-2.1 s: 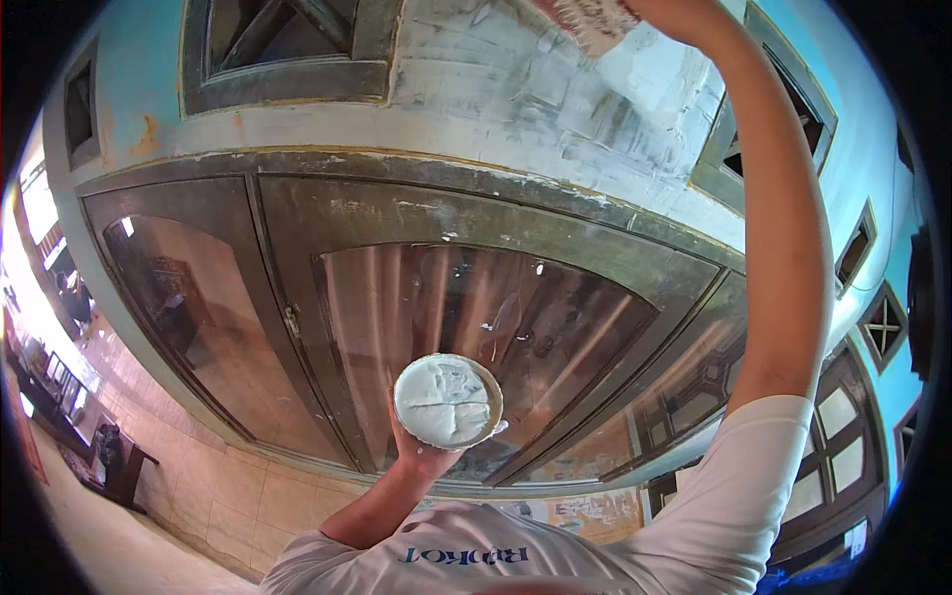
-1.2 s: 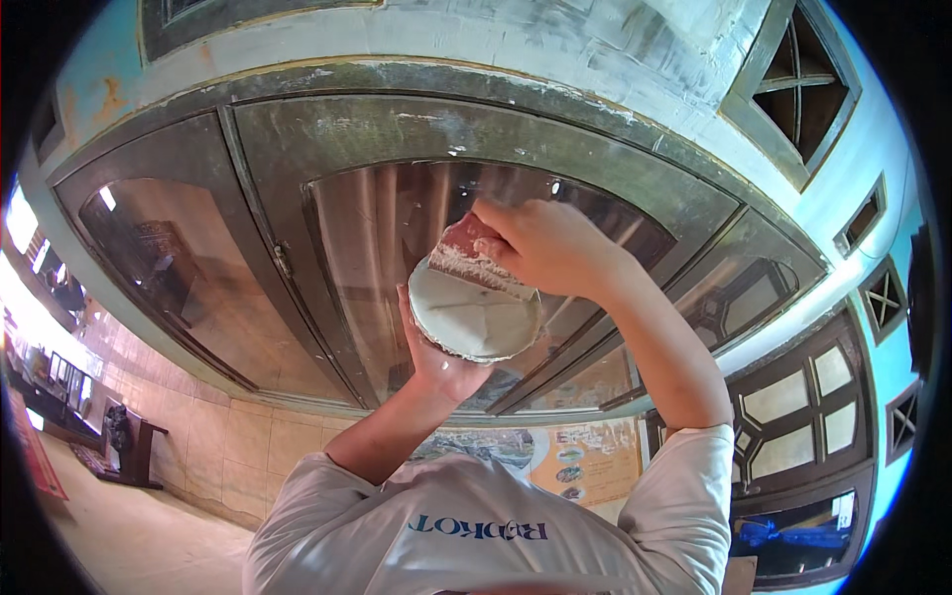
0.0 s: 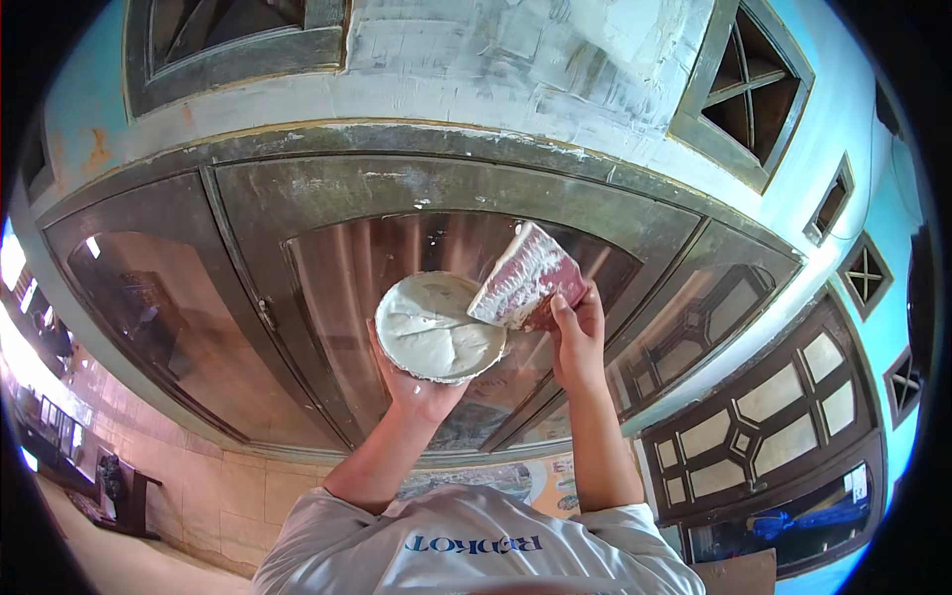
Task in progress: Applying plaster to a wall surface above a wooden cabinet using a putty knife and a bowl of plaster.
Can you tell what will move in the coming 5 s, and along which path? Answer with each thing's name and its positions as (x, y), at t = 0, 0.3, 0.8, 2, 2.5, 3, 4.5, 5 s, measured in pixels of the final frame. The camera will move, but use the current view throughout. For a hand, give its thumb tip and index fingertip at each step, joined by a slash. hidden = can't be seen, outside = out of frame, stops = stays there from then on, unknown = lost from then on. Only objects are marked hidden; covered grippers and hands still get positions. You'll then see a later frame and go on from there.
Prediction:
round bowl of white plaster: (440, 327) (436, 332) (449, 346) (460, 360) (440, 365) (441, 368) (467, 369) (500, 364)
red putty scraper: (527, 281) (527, 303) (507, 338) (634, 112) (646, 73) (647, 80) (676, 115) (643, 106)
left hand: (371, 319)/(427, 289) (370, 323)/(426, 294) (385, 334)/(441, 310) (396, 344)/(449, 320) (379, 350)/(432, 327) (378, 353)/(432, 329) (410, 355)/(457, 332) (438, 391)/(485, 339)
right hand: (561, 290)/(560, 278) (564, 318)/(549, 307) (567, 332)/(549, 331) (666, 133)/(682, 111) (678, 79)/(692, 61) (676, 86)/(693, 67) (704, 123)/(718, 107) (670, 113)/(682, 93)

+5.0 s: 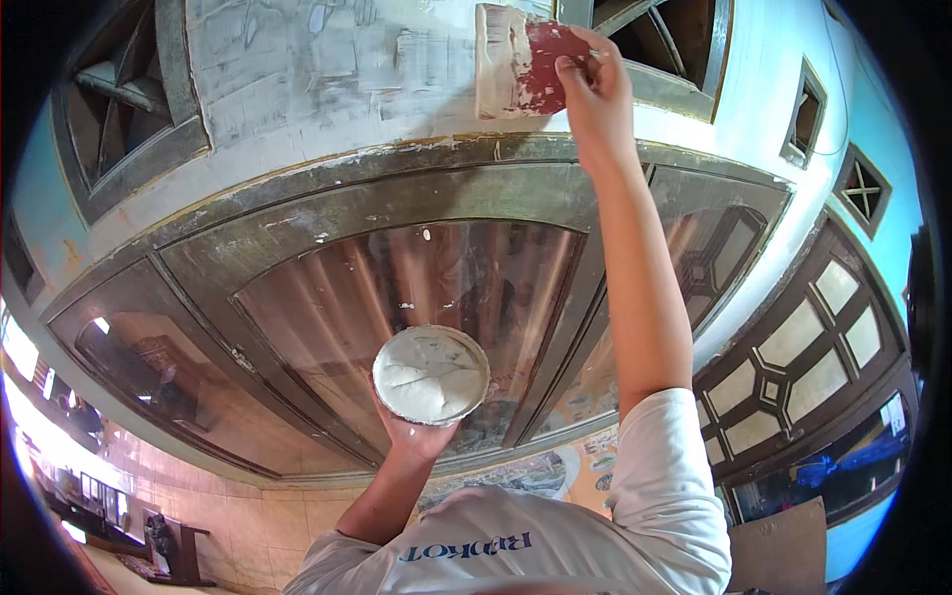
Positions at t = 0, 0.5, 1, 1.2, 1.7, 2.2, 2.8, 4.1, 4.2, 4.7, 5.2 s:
round bowl of white plaster: (430, 375) (442, 371) (439, 374) (440, 373) (452, 372) (452, 372) (452, 373) (448, 374) (450, 374) (451, 377) (459, 373)
red putty scraper: (527, 64) (553, 35) (576, 28) (547, 9) outside outside outside (576, 12) (575, 14) (589, 6) (529, 31)
left hand: (371, 411)/(412, 353) (385, 391)/(420, 341) (391, 371)/(417, 341) (402, 370)/(416, 339) (387, 367)/(431, 337) unknown
right hand: (559, 61)/(567, 34) (591, 25)/(592, 8) (608, 23)/(616, 4) outside outside outside outside outside outside outside outside

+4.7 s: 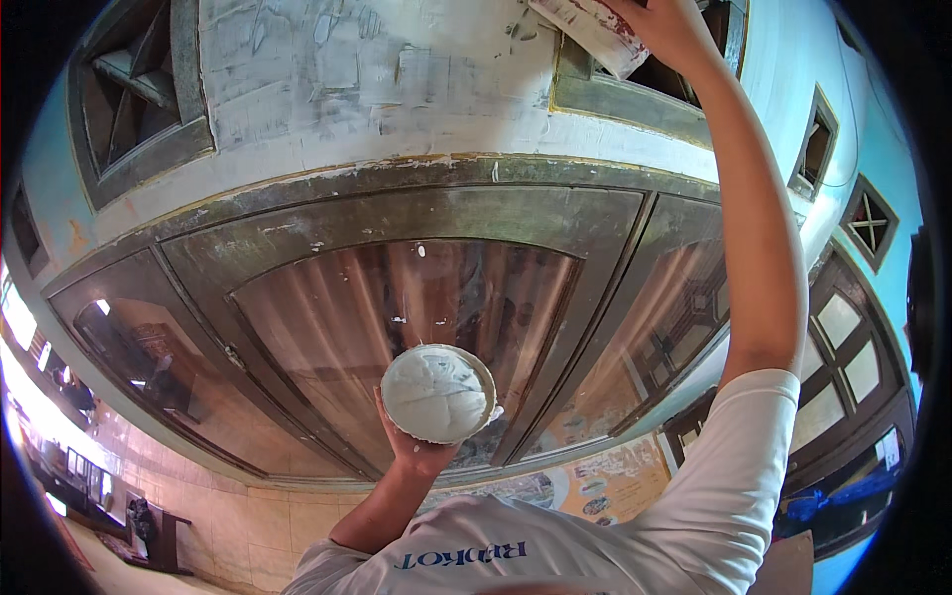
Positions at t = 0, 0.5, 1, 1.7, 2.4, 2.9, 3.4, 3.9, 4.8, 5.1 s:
round bowl of white plaster: (437, 394) (446, 391) (442, 392) (436, 394) (442, 389) (449, 398) (478, 400) (467, 410) (413, 399) (405, 399)
red putty scraper: (598, 27) (534, 51) (537, 33) (554, 42) (560, 48) (574, 272) (542, 386) (543, 383) outside outside
right hand: outside (531, 5)/outside (588, 5)/(603, 7) (599, 12)/(615, 25) (606, 17)/(620, 21) (615, 272)/(610, 275) (591, 369)/(572, 370) (546, 383)/(544, 359) outside outside

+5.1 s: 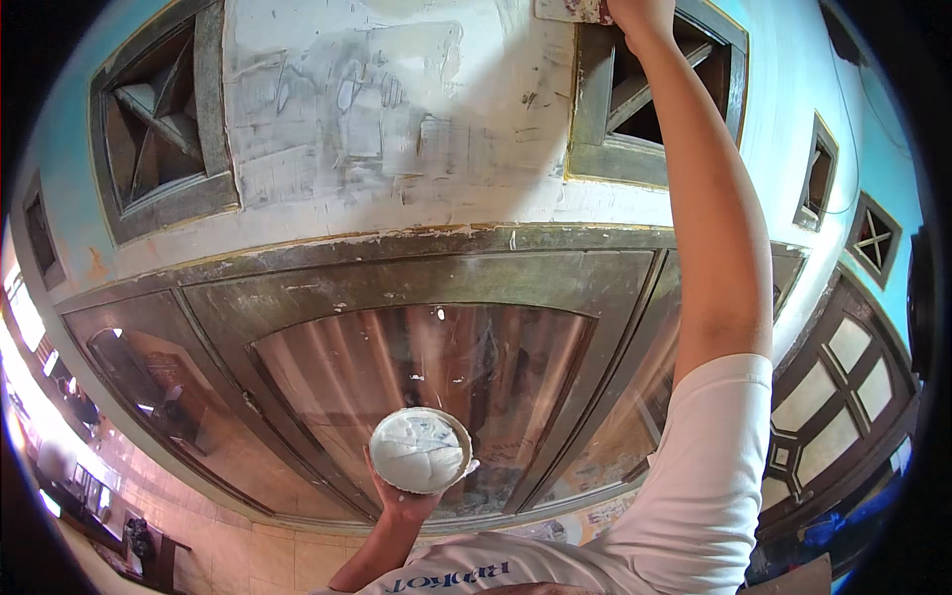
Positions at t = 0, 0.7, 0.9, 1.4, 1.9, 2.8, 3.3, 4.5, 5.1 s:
red putty scraper: (573, 9) (605, 18) (627, 12) (591, 12) (576, 21) (612, 46) (588, 68) (614, 62) (456, 148)
left hand: (363, 444)/(406, 419) (372, 443)/(417, 422) (363, 449)/(405, 426) (366, 445)/(409, 425) (373, 445)/(417, 423) (373, 441)/(420, 419) (382, 444)/(431, 423) (368, 458)/(413, 435) (366, 456)/(413, 433)
right hand: outside outside outside outside outside (650, 4)/(657, 26) (622, 31)/(638, 50) (649, 30)/(655, 53) (444, 104)/(484, 81)

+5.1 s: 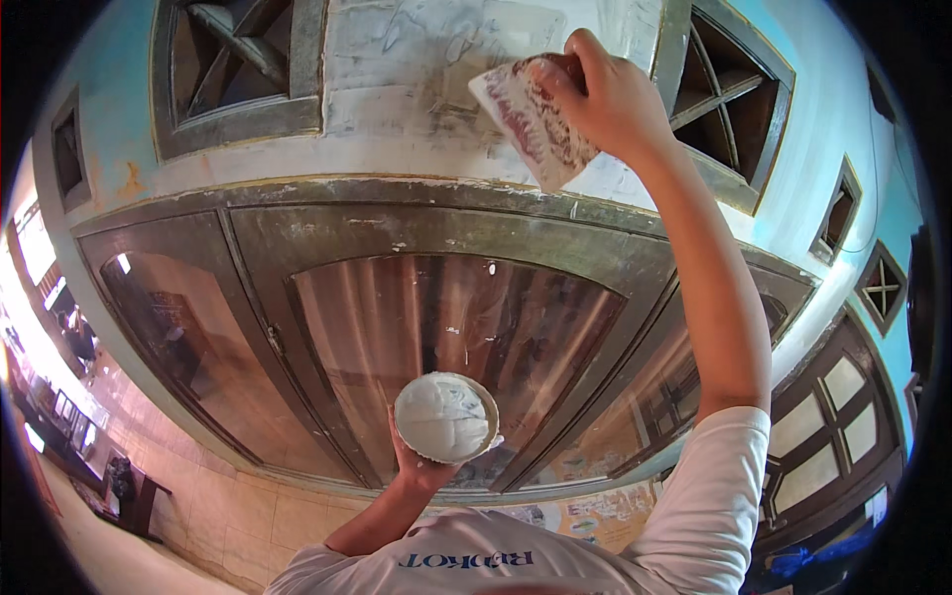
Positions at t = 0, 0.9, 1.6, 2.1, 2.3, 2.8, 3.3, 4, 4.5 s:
round bowl of white plaster: (446, 418) (443, 359) (398, 307) (408, 289) (403, 301) (406, 321) (402, 331) (390, 341) (397, 346)
red putty scraper: (538, 119) (440, 346) (465, 242) (520, 63) (482, 47) (411, 48) (371, 57) (433, 7) (413, 48)
left hand: (389, 402)/(439, 385) (378, 344)/(434, 314) (322, 305)/(383, 266) (335, 285)/(389, 245) (336, 289)/(392, 252) (332, 319)/(386, 284) (335, 324)/(389, 296) (327, 334)/(378, 306) (333, 341)/(385, 311)
right hand: (538, 79)/(570, 67) (427, 347)/(431, 305) (475, 233)/(494, 212) (541, 48)/(556, 41) (502, 6)/(519, 21) outside (389, 13)/(426, 12) outside (464, 70)/(414, 58)

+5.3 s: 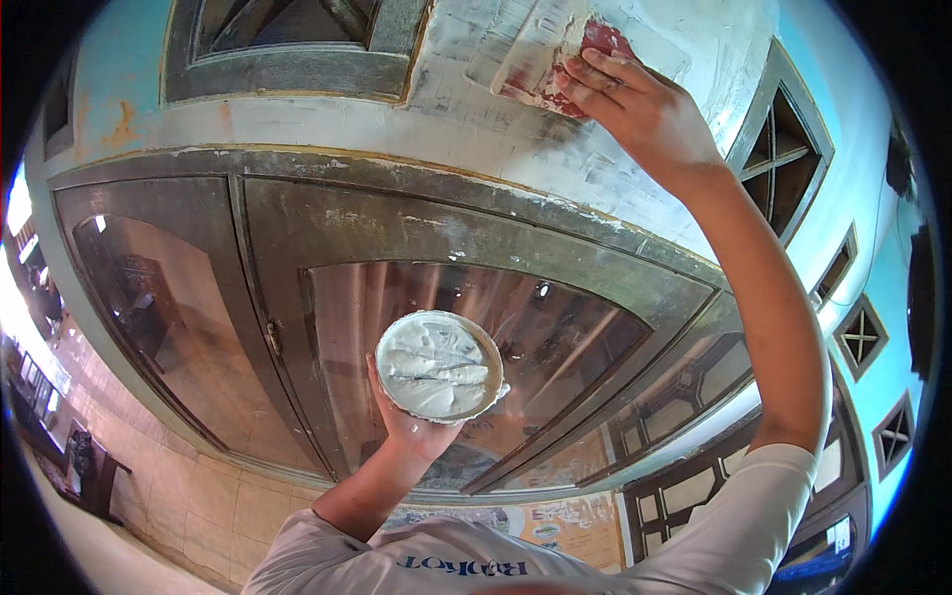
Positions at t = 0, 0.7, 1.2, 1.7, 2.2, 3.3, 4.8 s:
round bowl of white plaster: (439, 366) (436, 385) (431, 388) (422, 396) (436, 396) (419, 410) (519, 450)
red putty scraper: (562, 62) (629, 13) (577, 44) (609, 69) (642, 106) (618, 184) (532, 441)
left hand: (370, 353)/(429, 326) (359, 372)/(422, 343) (357, 377)/(417, 349) (352, 383)/(409, 358) (372, 379)/(431, 360) (357, 429)/(408, 382) (462, 434)/(513, 418)
right hand: (604, 104)/(567, 78) outside (607, 26)/(611, 20) (644, 65)/(640, 61) (683, 102)/(677, 95) (653, 195)/(650, 189) (565, 438)/(547, 428)

